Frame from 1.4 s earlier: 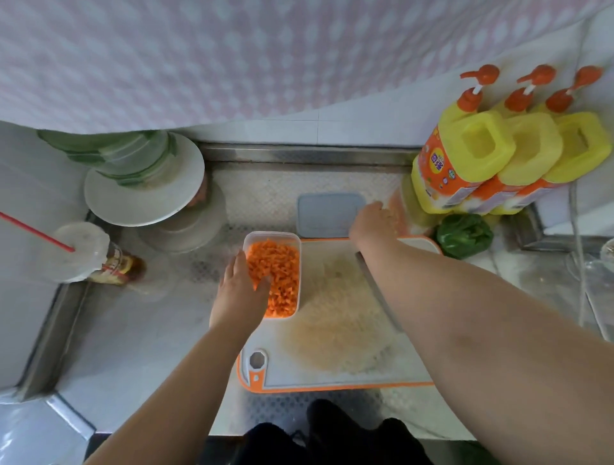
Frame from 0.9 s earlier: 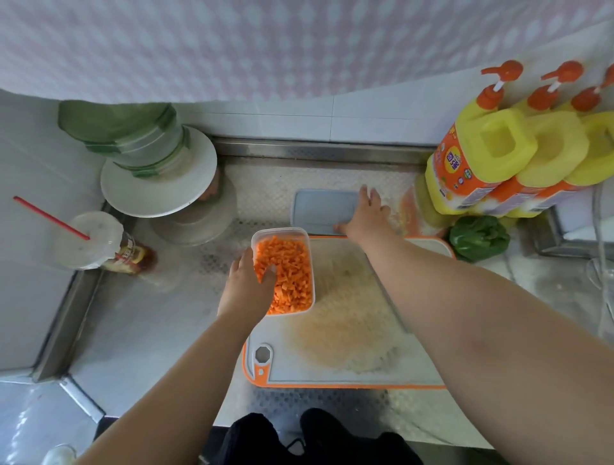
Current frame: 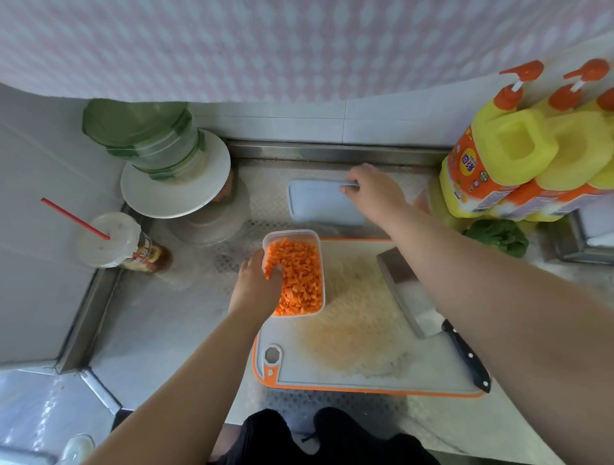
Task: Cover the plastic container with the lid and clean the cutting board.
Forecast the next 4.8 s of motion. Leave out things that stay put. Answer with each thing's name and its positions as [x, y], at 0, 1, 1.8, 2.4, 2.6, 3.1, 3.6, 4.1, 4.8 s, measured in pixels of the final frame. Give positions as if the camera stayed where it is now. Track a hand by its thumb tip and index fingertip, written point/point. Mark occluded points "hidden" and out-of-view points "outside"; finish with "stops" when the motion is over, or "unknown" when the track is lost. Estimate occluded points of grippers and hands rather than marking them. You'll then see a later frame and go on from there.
gray-blue plastic lid: [326, 202] [292, 271] [297, 267] stops
left hand: [276, 261]/[268, 249] [268, 278]/[272, 273] [260, 268]/[266, 273] [264, 291]/[267, 299] [266, 289]/[266, 291] [267, 286]/[263, 252] [269, 287]/[266, 253] [269, 287]/[266, 256] [272, 288]/[273, 247]
right hand: [343, 187]/[348, 191] [320, 278]/[316, 283] [325, 276]/[327, 297] [317, 298]/[315, 307] [317, 298]/[317, 305] [316, 254]/[332, 244] [305, 225]/[318, 231] [311, 222]/[322, 223] [313, 244]/[319, 268]

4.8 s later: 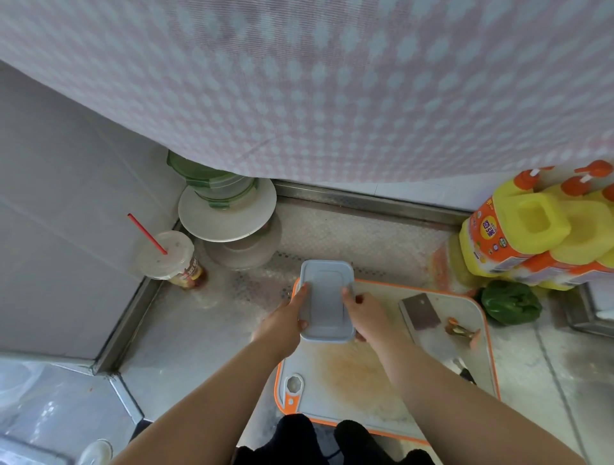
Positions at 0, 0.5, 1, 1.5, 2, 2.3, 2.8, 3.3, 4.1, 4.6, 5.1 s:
gray-blue plastic lid: [326, 300] [327, 300] [325, 302] [323, 302] [339, 305] [333, 301] stops
plastic container of diced carrots: [326, 303] [327, 303] [325, 305] [323, 305] [339, 308] [333, 304] stops
bunch of carrot scraps: [461, 331] [461, 331] [461, 331] [461, 331] hidden hidden hidden [455, 345] [414, 348] [410, 338] [314, 347]
left hand: [301, 319]/[306, 281] [307, 324]/[316, 260] [306, 262]/[311, 259] [307, 262]/[308, 264] [339, 263]/[339, 247] [400, 310]/[402, 306] [421, 338]/[426, 342] [426, 314]/[456, 338] [414, 330]/[429, 337] [416, 323]/[429, 330] [318, 330]/[325, 340]
right hand: [345, 283]/[346, 306] [344, 307]/[345, 286] [343, 307]/[345, 279] [343, 316]/[341, 300] [433, 317]/[443, 295] [457, 322]/[459, 301] [452, 329]/[450, 322] [445, 350]/[441, 327] [455, 329]/[455, 324] [433, 326]/[436, 321] [327, 336]/[322, 347]

